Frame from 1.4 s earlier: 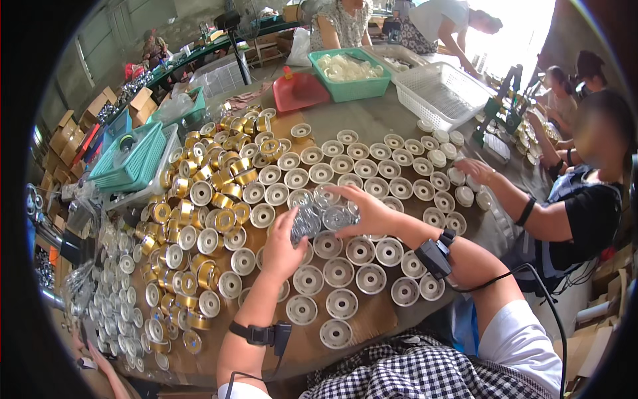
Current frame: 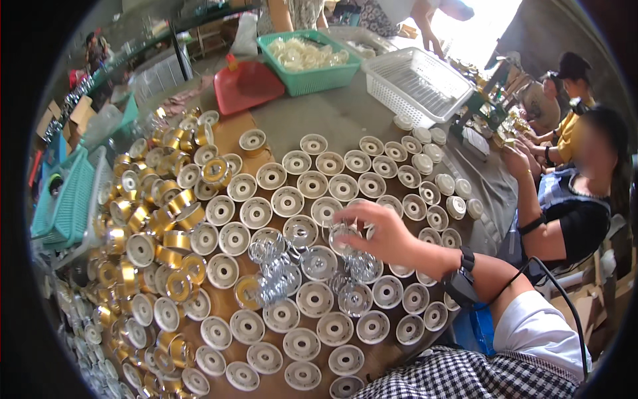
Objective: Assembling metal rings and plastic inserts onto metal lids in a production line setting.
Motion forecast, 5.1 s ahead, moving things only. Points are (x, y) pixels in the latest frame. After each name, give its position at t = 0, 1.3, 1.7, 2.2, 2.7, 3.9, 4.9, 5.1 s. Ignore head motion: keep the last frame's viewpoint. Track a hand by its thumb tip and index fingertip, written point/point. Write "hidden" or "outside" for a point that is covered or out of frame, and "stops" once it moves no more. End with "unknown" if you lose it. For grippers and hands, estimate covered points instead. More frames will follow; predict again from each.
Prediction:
small bunch of silver springs: (361, 266) (358, 266) (354, 256) (330, 253) (396, 270) (383, 274) (406, 287) (411, 284)
silver coil spring: hidden hidden hidden (408, 249) (437, 213) stops
left hand: (295, 365)/(296, 357) (347, 283)/(348, 256) (345, 269)/(349, 239) (321, 264)/(318, 245) (386, 279)/(376, 253) (377, 281)/(376, 255) (411, 294)/(395, 270) (413, 294)/(396, 270)
right hand: (342, 240)/(336, 218) (359, 278)/(363, 238) (362, 272)/(362, 238) (405, 257)/(401, 232) (427, 222)/(428, 207) (442, 241)/(441, 221) (424, 263)/(421, 260) (425, 261)/(422, 253)

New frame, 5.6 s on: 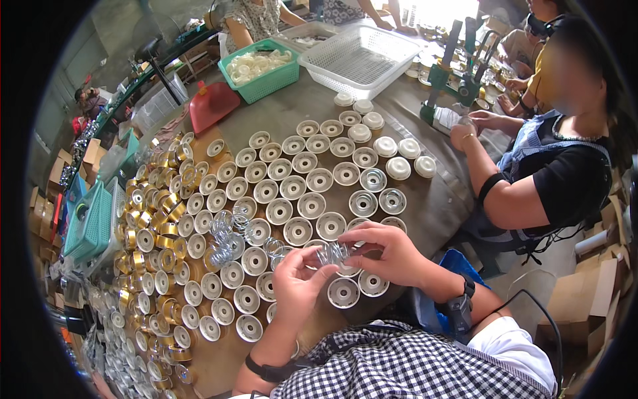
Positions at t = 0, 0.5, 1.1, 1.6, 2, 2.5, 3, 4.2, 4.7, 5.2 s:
small bunch of silver springs: (331, 254) (326, 261) (338, 250) (345, 263) hidden hidden hidden hidden hidden hidden
silver coil spring: hidden (365, 257) (393, 232) stops
silver coil spring: hidden hidden hidden hidden hidden hidden (280, 255) (331, 224) stops
left hand: (335, 267)/(321, 249) (308, 243)/(334, 270) (347, 260)/(337, 237) (351, 274)/(346, 251) (273, 264)/(266, 252) (292, 274)/(277, 257) (265, 276)/(258, 259) (329, 263)/(312, 251) (324, 254)/(305, 240) (358, 295)/(351, 274)
right hand: (348, 261)/(341, 239) (390, 269)/(368, 255) (392, 239)/(387, 224) (376, 261)/(377, 248) (406, 263)/(400, 250) (317, 251)/(308, 240) (287, 245)/(285, 247) (337, 226)/(334, 223) (341, 265)/(330, 248) (375, 282)/(373, 275)

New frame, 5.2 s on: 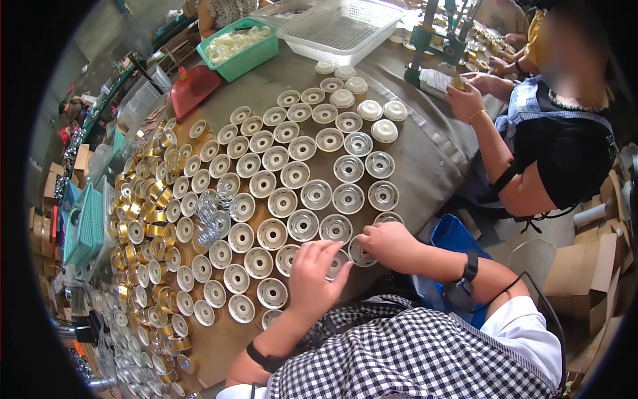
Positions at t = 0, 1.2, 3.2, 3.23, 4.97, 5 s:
silver coil spring: hidden hidden (247, 225) (246, 225) (296, 171) (296, 172)
left hand: (349, 266)/(341, 244) (357, 282)/(356, 270) (214, 264)/(210, 250) (212, 265)/(209, 251) (218, 264)/(218, 254) (216, 265)/(215, 255)
right hand: (368, 252)/(366, 244) (413, 286)/(410, 280) (268, 221)/(252, 208) (269, 220)/(252, 206) (302, 168)/(299, 166) (301, 167)/(300, 166)

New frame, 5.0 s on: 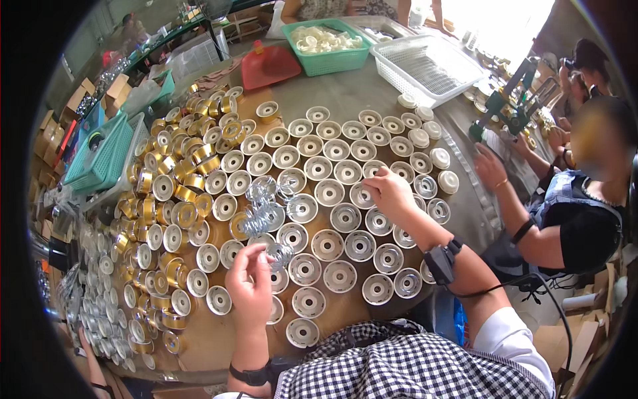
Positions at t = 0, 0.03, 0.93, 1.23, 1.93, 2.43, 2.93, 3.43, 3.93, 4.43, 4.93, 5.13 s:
cluster of silver springs: (277, 256) (276, 257) (268, 260) (270, 269) (273, 291) (279, 283) (275, 303) (269, 299) (277, 298) (291, 277) (312, 248) (320, 247)
silver coil spring: hidden hidden hidden hidden hidden hidden hidden hidden (302, 280) (392, 182) (375, 174) (373, 173)
left hand: (260, 260)/(263, 249) (256, 260)/(259, 250) (274, 269)/(262, 248) (277, 280)/(262, 256) (253, 273)/(278, 277) (289, 294)/(276, 265) (255, 278)/(276, 291) (242, 273)/(270, 287) (267, 291)/(281, 283) (287, 282)/(289, 267) (322, 259)/(310, 236) (332, 262)/(316, 233)
right hand: (364, 190)/(361, 188) (363, 189)/(360, 187) (298, 257)/(289, 245) (295, 264)/(283, 242) (307, 287)/(286, 279) (310, 283)/(286, 258) (324, 323)/(293, 319) (315, 317)/(281, 308) (319, 291)/(294, 263) (388, 191)/(383, 166) (375, 181)/(369, 162) (350, 235)/(341, 212)

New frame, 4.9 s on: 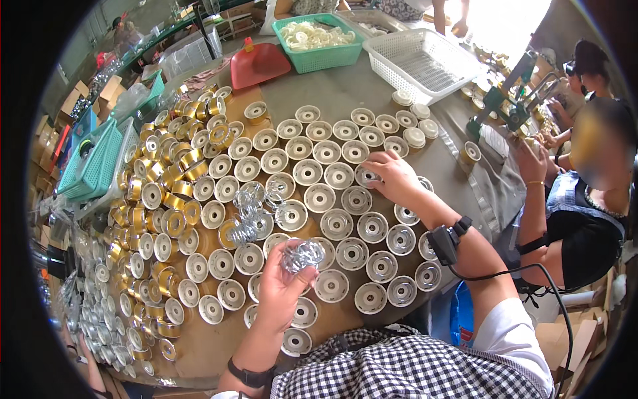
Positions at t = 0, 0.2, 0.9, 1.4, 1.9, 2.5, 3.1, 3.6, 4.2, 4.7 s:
cluster of silver springs: (302, 256) (310, 256) (339, 278) (340, 270) (356, 273) (345, 274) (348, 276) (334, 233) (361, 253) (397, 236)
silver coil spring: hidden hidden hidden hidden hidden (393, 175) (396, 151) (393, 147) stops
silver coil spring: hidden hidden hidden hidden hidden hidden hidden hidden (324, 240) (327, 174)
left hand: (312, 268)/(300, 244) (323, 272)/(306, 242) (318, 255)/(331, 258) (325, 259)/(329, 256) (352, 271)/(345, 265) (331, 252)/(350, 251) (338, 262)/(353, 251) (340, 250)/(323, 221) (309, 231)/(321, 234) (339, 188)/(333, 168)
right hand: (369, 183)/(363, 163) (341, 243)/(332, 219) (366, 286)/(356, 254) (376, 257)/(364, 241) (378, 272)/(369, 241) (393, 186)/(388, 165) (395, 168)/(397, 145) (360, 177)/(360, 161) (381, 271)/(363, 255) (404, 254)/(400, 218)

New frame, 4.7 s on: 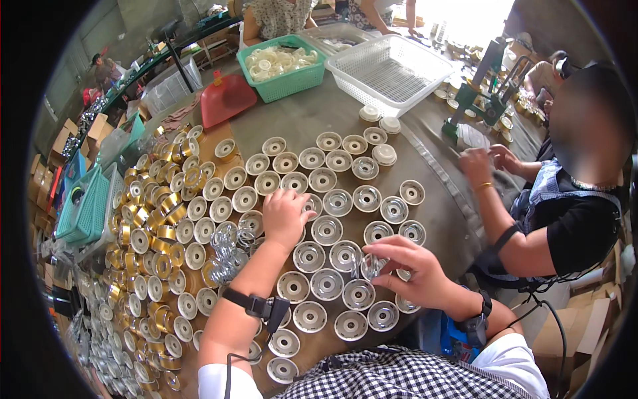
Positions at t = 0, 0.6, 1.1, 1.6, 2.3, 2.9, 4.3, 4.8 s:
cluster of silver springs: (367, 265) (358, 276) hidden hidden hidden hidden hidden hidden
silver coil spring: (299, 204) (313, 210) hidden hidden hidden hidden hidden hidden
silver coil spring: hidden hidden hidden hidden hidden hidden (276, 242) (290, 157)
silver coil spring: hidden hidden hidden hidden hidden hidden (323, 229) (340, 131)
left hand: (315, 215)/(306, 196) (357, 295)/(352, 261) (329, 213)/(316, 188) (329, 189)/(319, 167) (359, 285)/(363, 267) (370, 339)/(379, 322) (278, 248)/(278, 229) (304, 166)/(292, 150)
right hand: (376, 282)/(367, 248) (372, 288)/(365, 258) (374, 170)/(372, 146) (338, 166)/(333, 149) (420, 338)/(416, 330) (402, 354)/(398, 340) (323, 234)/(314, 206) (340, 127)/(327, 112)

